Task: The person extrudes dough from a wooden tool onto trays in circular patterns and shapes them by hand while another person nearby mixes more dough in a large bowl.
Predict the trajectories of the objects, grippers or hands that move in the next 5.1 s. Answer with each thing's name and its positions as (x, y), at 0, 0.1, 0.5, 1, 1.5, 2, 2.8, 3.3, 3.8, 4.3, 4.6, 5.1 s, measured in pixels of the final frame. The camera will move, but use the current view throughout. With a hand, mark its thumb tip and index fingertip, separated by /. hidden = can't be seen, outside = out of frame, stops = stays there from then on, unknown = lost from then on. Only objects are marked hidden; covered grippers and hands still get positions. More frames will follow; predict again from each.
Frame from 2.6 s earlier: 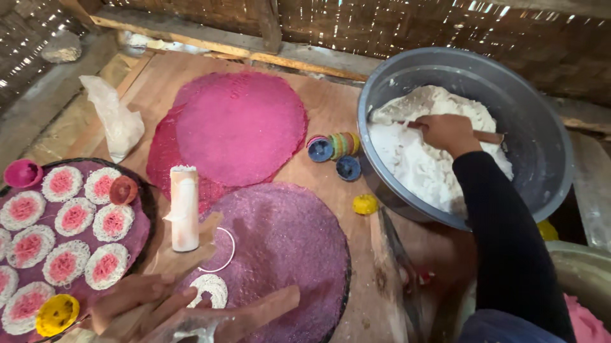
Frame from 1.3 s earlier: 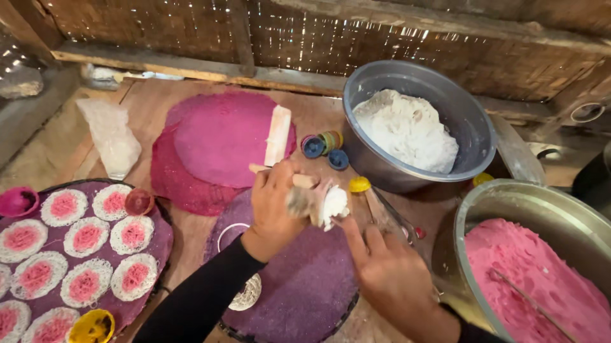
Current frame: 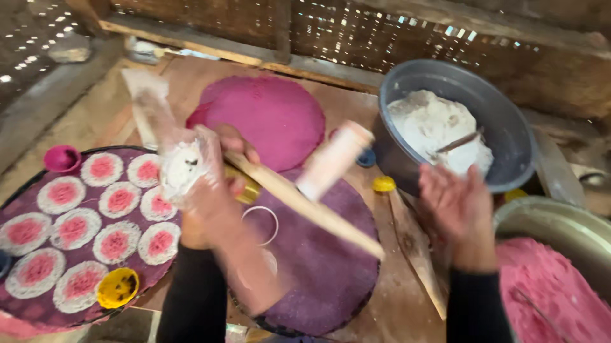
wooden plunger with crossbar handle: (307, 200) (305, 234) (364, 244) (356, 236) (322, 268) (437, 279) (421, 225) (320, 228) (283, 251) (279, 246) (313, 233) (281, 250)
wooden press with brass barrel: (196, 176) (183, 192) (215, 185) (265, 252) (285, 278) (399, 261) (393, 214) (283, 247) (259, 273) (254, 268) (282, 258) (257, 271)
round tray with purple mat: (305, 255) (305, 255) (305, 255) (305, 255) (305, 255) (305, 251) (314, 244) stops
left hand: (215, 173)/(224, 149) (235, 214)/(233, 179) (243, 180)/(238, 159) (282, 260)/(274, 229) (296, 291)/(290, 271) (248, 193)/(238, 186) (238, 237)/(212, 212) (92, 188)/(163, 144) (155, 235)/(187, 242) (144, 228)/(180, 226) (103, 231)/(170, 175) (157, 233)/(185, 242)
right hand: (467, 166)/(431, 165) (438, 192)/(401, 190) (395, 226)/(360, 219) (341, 260)/(349, 212) (315, 316)/(336, 244) (385, 329)/(382, 293) (390, 267)/(384, 244) (349, 249)/(328, 259) (326, 250)/(331, 271) (316, 251)/(319, 261) (339, 239)/(335, 259) (320, 249)/(328, 266)

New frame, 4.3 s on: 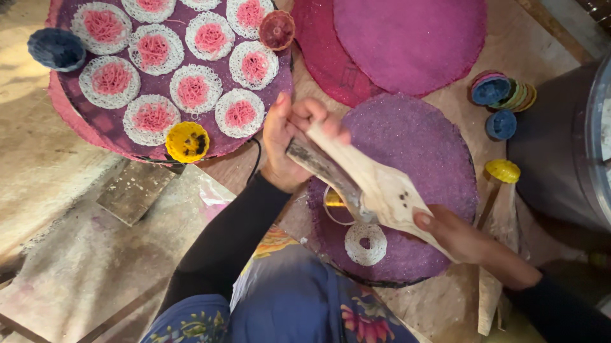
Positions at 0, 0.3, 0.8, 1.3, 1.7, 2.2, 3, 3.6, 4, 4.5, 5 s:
wooden plunger with crossbar handle: (391, 193) (419, 193) (391, 198) (387, 203) (403, 205) (373, 194) (388, 151) (353, 120) (361, 122) (423, 146) (385, 136)
wooden press with brass barrel: (353, 198) (369, 197) (354, 202) (354, 208) (370, 206) (341, 199) (351, 173) (331, 154) (340, 154) (384, 161) (358, 147)
white plastic ring mold: (342, 205) (342, 205) (342, 205) (342, 205) (342, 205) (342, 205) (342, 205) (359, 185) (356, 154) stops
left hand: (278, 98)/(317, 119) (250, 82)/(345, 52) (291, 113)/(315, 140) (293, 120)/(311, 146) (317, 124)/(324, 149) (280, 108)/(294, 136) (394, 196)/(386, 141) (365, 164)/(352, 123) (365, 165)/(359, 129) (285, 17)/(361, 22) (301, 38)/(307, 75)
right hand: (416, 216)/(401, 220) (453, 222)/(420, 229) (417, 214)/(406, 229) (412, 222)/(409, 240) (422, 222)/(437, 244) (391, 217)/(410, 235) (424, 201)/(408, 189) (350, 202)/(362, 159) (394, 139)/(392, 113) (451, 176)/(430, 192) (406, 156)/(408, 174)

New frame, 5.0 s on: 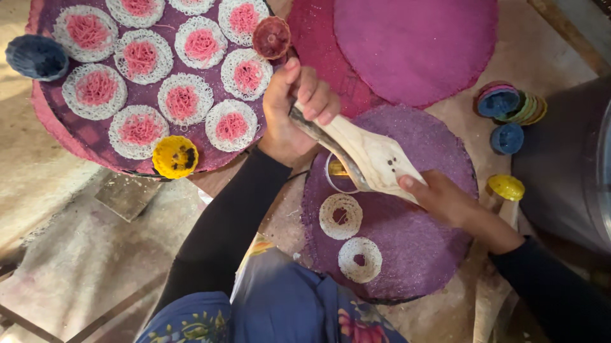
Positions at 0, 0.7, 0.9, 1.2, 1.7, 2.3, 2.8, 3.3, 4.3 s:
wooden plunger with crossbar handle: (380, 162) (392, 166) (388, 159) (393, 161) (415, 166) (426, 167) (469, 275) outside (470, 200)
wooden press with brass barrel: (351, 171) (365, 178) (350, 156) (354, 153) (376, 152) (387, 155) (411, 240) (381, 243) (416, 289)
left hand: (290, 63)/(296, 101) (307, 84)/(305, 115) (300, 67)/(299, 107) (304, 63)/(345, 85) (370, 151)/(376, 147) (387, 176)/(389, 141) (422, 226)/(431, 210) (356, 246)/(362, 229) (408, 265)/(423, 215)
right hand: (402, 179)/(404, 195) (412, 185)/(433, 200) (405, 180)/(421, 181) (412, 182)/(420, 180) (431, 192)/(435, 183) (438, 197)/(434, 194) outside outside outside

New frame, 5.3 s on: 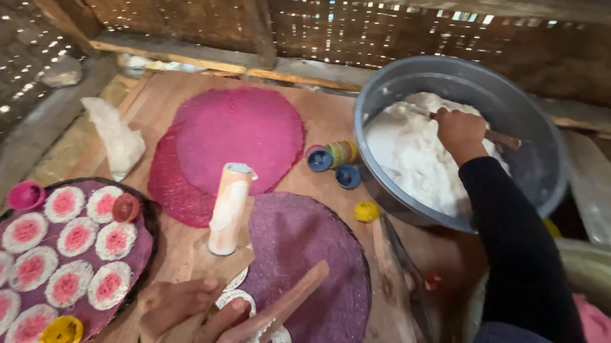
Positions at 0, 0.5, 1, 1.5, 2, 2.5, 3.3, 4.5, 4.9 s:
wooden plunger with crossbar handle: (221, 255) (210, 240) (207, 195) (177, 206) (138, 207) (167, 199) outside outside (302, 260)
wooden press with brass barrel: (260, 324) (240, 313) (237, 257) (202, 254) (189, 256) (209, 245) (96, 289) outside (259, 279)
brown wooden dough spatula: (492, 136) (455, 143) (421, 144) (354, 249) (280, 273) (297, 252) (470, 215) stops
left hand: (241, 308)/(231, 305) (227, 295)/(220, 272) (210, 227)/(224, 219) (227, 235)/(200, 206) (193, 239)/(186, 227) (198, 220)/(177, 206) (122, 264)/(134, 234) outside (136, 339)/(165, 248)
right hand: (440, 117)/(443, 120) (405, 138)/(400, 139) (422, 156)/(421, 155) (332, 273)/(330, 273) (236, 318)/(243, 291) (268, 298)/(271, 281) (334, 253)/(339, 233) outside/(280, 334) (319, 319)/(309, 310)

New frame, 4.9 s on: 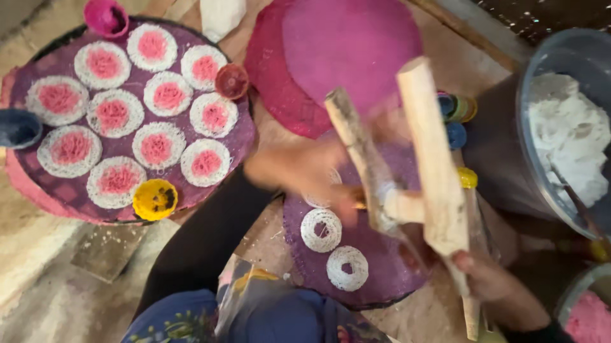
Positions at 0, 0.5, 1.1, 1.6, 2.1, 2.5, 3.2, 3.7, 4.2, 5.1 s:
wooden plunger with crossbar handle: (441, 200) (395, 157) (375, 162) (357, 174) (407, 185) (327, 176) (361, 197) (452, 221) (437, 217) (415, 212)
wooden press with brass barrel: (380, 200) (355, 166) (340, 166) (326, 185) (362, 187) (303, 205) (327, 214) (400, 219) (405, 224) (386, 218)
white plastic ring mold: (323, 188) (323, 188) (323, 188) (323, 188) (323, 188) (340, 204) (364, 228) (365, 220) stops
left hand: (337, 212)/(382, 137) (295, 74)/(323, 85) (284, 72)/(297, 100) (257, 93)/(276, 119) (326, 193)/(353, 146) (327, 193)/(319, 161) (354, 219)/(348, 186) (420, 247)/(433, 199) (344, 129)/(375, 153) (340, 134)/(349, 157)
right hand: (463, 257)/(417, 243) (430, 183)/(403, 185) (398, 188)/(401, 200) (384, 197)/(389, 215) (431, 214)/(410, 216) (318, 211)/(321, 188) (357, 241)/(355, 220) (488, 274)/(446, 243) (462, 235)/(437, 251) (433, 225)/(435, 249)

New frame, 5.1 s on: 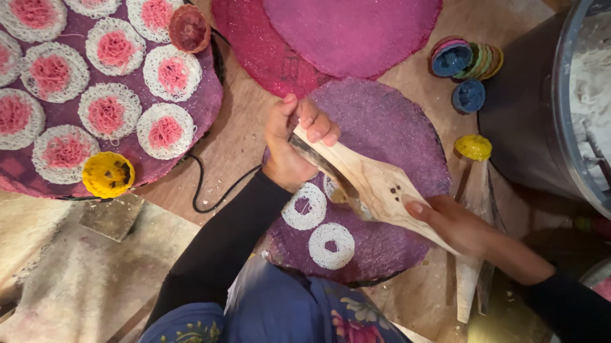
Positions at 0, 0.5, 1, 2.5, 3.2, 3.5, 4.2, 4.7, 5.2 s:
wooden plunger with crossbar handle: (384, 189) (392, 178) (370, 191) (287, 147) (447, 213) (525, 216) (477, 271) (351, 245) (417, 333)
wooden press with brass barrel: (350, 195) (356, 176) (338, 195) (277, 184) (405, 223) (498, 197) (451, 248) (309, 241) (362, 306)
white plastic ring mold: (343, 185) (343, 185) (343, 185) (368, 229) (376, 245) (376, 245) (376, 245) hidden hidden
round tray with purple mat: (357, 183) (357, 183) (357, 183) (357, 183) (357, 183) (352, 188) (349, 190) (341, 245) (341, 245)
left hand: (288, 96)/(300, 126) (303, 79)/(307, 112) (281, 91)/(290, 123) (318, 191)/(309, 152) (379, 275)/(375, 246) (360, 307)/(370, 297) (268, 256)/(285, 260) (355, 262)/(365, 225) (349, 269)/(360, 256)
right hand: (408, 201)/(413, 224) (409, 194)/(434, 216) (394, 206)/(416, 231) (360, 258)/(397, 217) (400, 274)/(409, 252) (454, 225)/(455, 223) (411, 281)/(420, 276) (377, 308)/(405, 268) (457, 253)/(505, 236)

